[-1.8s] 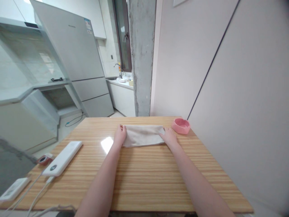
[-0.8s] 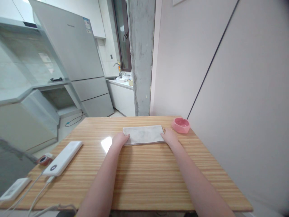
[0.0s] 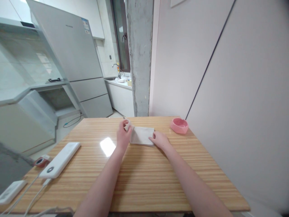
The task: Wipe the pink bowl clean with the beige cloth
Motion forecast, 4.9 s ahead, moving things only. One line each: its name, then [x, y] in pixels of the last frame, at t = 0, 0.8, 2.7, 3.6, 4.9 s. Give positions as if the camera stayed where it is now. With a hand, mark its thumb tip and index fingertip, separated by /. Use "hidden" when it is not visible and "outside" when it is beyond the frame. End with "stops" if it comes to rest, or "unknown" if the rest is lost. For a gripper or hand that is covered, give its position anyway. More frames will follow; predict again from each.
beige cloth: [140, 135] [145, 136] [198, 153] [198, 153] hidden
pink bowl: [179, 125] [179, 125] [179, 125] [179, 123] [99, 129]
left hand: [130, 127]/[128, 122] [143, 131]/[145, 133] [144, 142]/[147, 140] [143, 142]/[146, 145] [104, 134]/[100, 132]
right hand: [151, 137]/[154, 139] [149, 135]/[146, 131] [140, 136]/[137, 138] [174, 127]/[176, 126] unknown

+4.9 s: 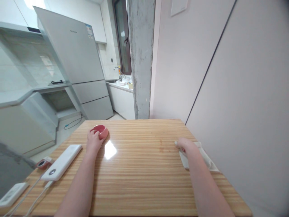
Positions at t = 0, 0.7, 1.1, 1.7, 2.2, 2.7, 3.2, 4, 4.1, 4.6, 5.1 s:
beige cloth: hidden [107, 153] [81, 157] [86, 157] [86, 157] [86, 157] [86, 157] [86, 157] [86, 157] [89, 154] [121, 139]
pink bowl: [100, 131] [99, 132] [99, 132] [99, 132] [99, 132] [99, 131] [145, 132] [145, 136] stops
left hand: [105, 137]/[101, 135] [96, 153]/[99, 140] [105, 143]/[106, 137] [148, 143]/[151, 141] [148, 142]/[151, 142] [107, 132]/[102, 132] [148, 140]/[147, 140] [132, 137]/[132, 127] [117, 133]/[118, 126] [83, 152]/[73, 156] [119, 141]/[116, 137]

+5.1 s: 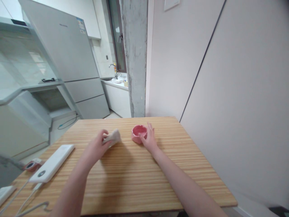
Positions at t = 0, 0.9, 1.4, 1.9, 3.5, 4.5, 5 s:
beige cloth: [112, 138] [143, 131] [141, 133] [143, 132] [141, 132] [140, 134] [139, 134]
pink bowl: [140, 134] [137, 131] [135, 129] [136, 129] [134, 128] [134, 129] [132, 128]
left hand: [112, 140]/[109, 136] [136, 132]/[138, 131] [135, 130]/[132, 128] [137, 130]/[132, 127] [138, 131]/[132, 125] [136, 130]/[130, 124] [132, 129]/[129, 125]
right hand: [139, 134]/[142, 128] [139, 140]/[140, 139] [139, 141]/[135, 136] [140, 139]/[137, 137] [140, 139]/[135, 137] stops

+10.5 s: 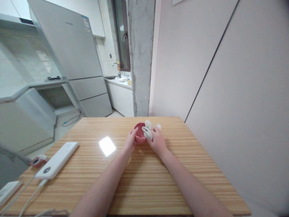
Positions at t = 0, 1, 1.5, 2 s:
beige cloth: [149, 130] [151, 128] [150, 128] [148, 140]
right hand: [147, 137]/[144, 131] [150, 130]/[147, 125] [150, 129]/[146, 127] [150, 129]/[147, 129]

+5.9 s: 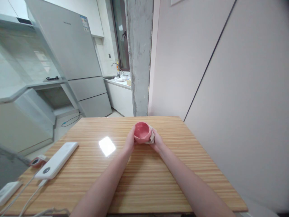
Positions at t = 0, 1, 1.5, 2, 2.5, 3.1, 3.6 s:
beige cloth: [152, 137] [139, 146] [139, 135] [139, 135] [141, 140] [136, 135] [141, 138]
pink bowl: [142, 133] [142, 128] [177, 124] stops
left hand: [135, 125]/[139, 126] [134, 124]/[140, 124] [149, 144]/[148, 139] [149, 145]/[147, 139] [143, 138]/[145, 137] [128, 125]/[126, 123] [128, 133]/[125, 133]
right hand: [150, 129]/[145, 128] [141, 139]/[144, 132] [171, 127]/[175, 125] [167, 126]/[173, 121] [148, 137]/[150, 138] [152, 139]/[148, 136] [156, 130]/[159, 121]

